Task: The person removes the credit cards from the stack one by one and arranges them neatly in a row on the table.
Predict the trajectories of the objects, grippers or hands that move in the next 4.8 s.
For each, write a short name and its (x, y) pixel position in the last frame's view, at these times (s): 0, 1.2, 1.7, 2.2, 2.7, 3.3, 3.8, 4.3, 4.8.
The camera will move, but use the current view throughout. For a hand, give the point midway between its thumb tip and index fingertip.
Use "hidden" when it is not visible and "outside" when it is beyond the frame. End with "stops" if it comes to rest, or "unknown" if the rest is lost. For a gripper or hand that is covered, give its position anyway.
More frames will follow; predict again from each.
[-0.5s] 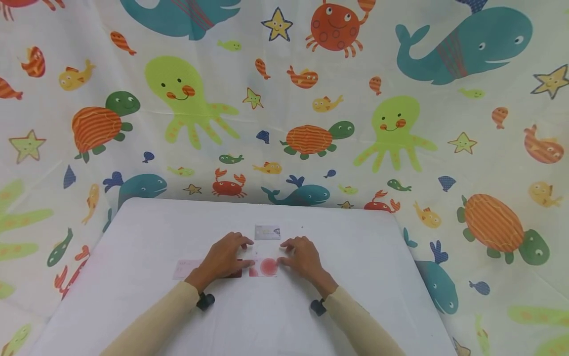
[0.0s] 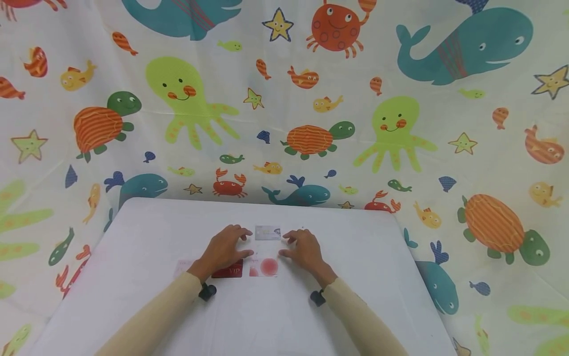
left hand: (246, 246) (252, 236) stops
right hand: (276, 246) (275, 236) stops

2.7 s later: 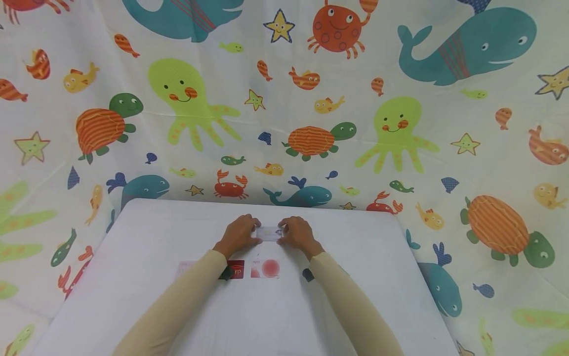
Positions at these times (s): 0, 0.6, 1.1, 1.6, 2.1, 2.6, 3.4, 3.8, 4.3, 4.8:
pale gray patterned card: (269, 233) (269, 233) (269, 232) (270, 232) (270, 233) (272, 236) (276, 240) (277, 244) (280, 248) (282, 252)
left hand: (256, 235) (256, 235) (255, 234) (256, 234) (257, 235) (259, 237) (263, 242) (264, 246) (267, 250) (269, 254)
right hand: (273, 234) (272, 234) (272, 234) (273, 233) (274, 235) (276, 237) (279, 241) (280, 246) (283, 250) (286, 254)

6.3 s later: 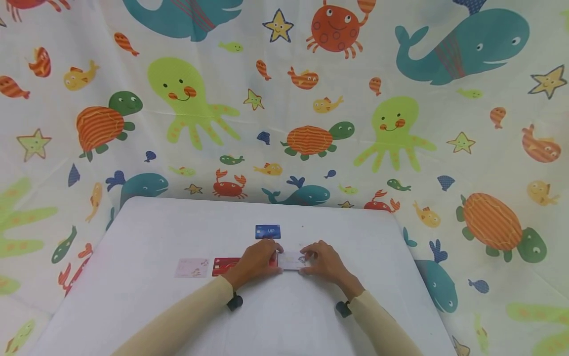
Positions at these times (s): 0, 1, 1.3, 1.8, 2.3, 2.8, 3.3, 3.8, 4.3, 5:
left hand: (278, 263) (283, 267) (283, 267) (282, 267) (281, 266) (275, 261) (268, 255) (263, 251) (259, 247) (253, 239)
right hand: (295, 262) (299, 266) (298, 266) (298, 266) (297, 261) (294, 255) (285, 250) (283, 247) (280, 245) (278, 243)

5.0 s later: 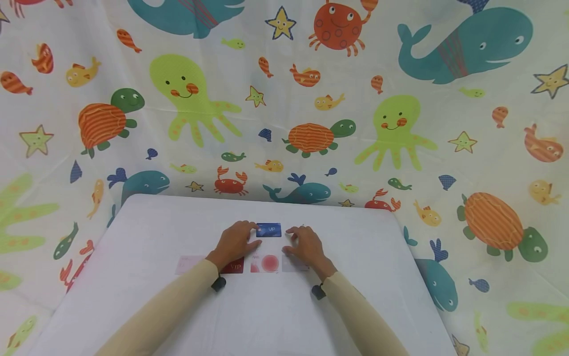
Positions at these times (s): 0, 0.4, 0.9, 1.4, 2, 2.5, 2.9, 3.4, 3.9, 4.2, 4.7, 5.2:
dark blue VIP card: (269, 229) (269, 229) (269, 230) (268, 229) (269, 230) (268, 230) (268, 229) (270, 227) (273, 229) (274, 229) (278, 232) (281, 237)
left hand: (254, 237) (254, 234) (255, 232) (257, 232) (258, 230) (257, 231) (257, 230) (259, 230) (261, 231) (262, 231) (266, 234) (270, 239)
right hand: (279, 241) (276, 238) (274, 235) (273, 231) (273, 231) (272, 231) (272, 229) (274, 229) (276, 230) (275, 231) (278, 235) (283, 239)

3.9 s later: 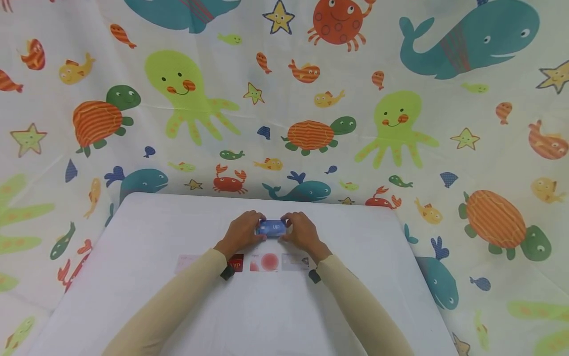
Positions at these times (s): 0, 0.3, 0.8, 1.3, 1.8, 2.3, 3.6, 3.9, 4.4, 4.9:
dark blue VIP card: (272, 227) (273, 228) (277, 231) (281, 236) (286, 239) (289, 242) (297, 249) (299, 250) (305, 253) (310, 255)
left hand: (260, 230) (262, 230) (265, 233) (269, 238) (274, 241) (278, 244) (285, 251) (288, 252) (294, 254) (299, 256)
right hand: (275, 229) (275, 230) (278, 233) (282, 238) (287, 242) (291, 245) (299, 251) (301, 253) (307, 255) (312, 257)

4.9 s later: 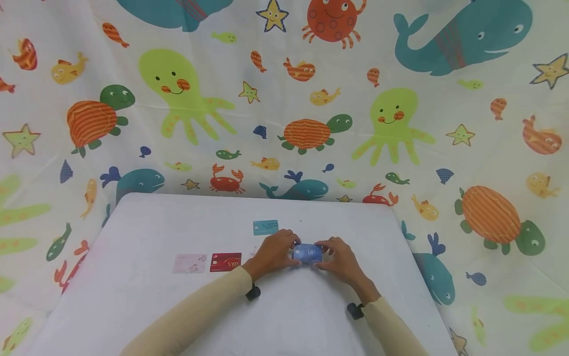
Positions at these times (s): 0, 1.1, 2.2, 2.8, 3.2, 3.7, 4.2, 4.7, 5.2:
dark blue VIP card: (308, 253) (317, 257) (323, 259) stops
left hand: (297, 255) (305, 257) (313, 261) (314, 260) (315, 260) (316, 261) (315, 261) (312, 256) (297, 245)
right hand: (309, 255) (318, 258) (325, 261) (327, 260) (327, 260) (327, 260) (327, 260) (326, 255) (309, 243)

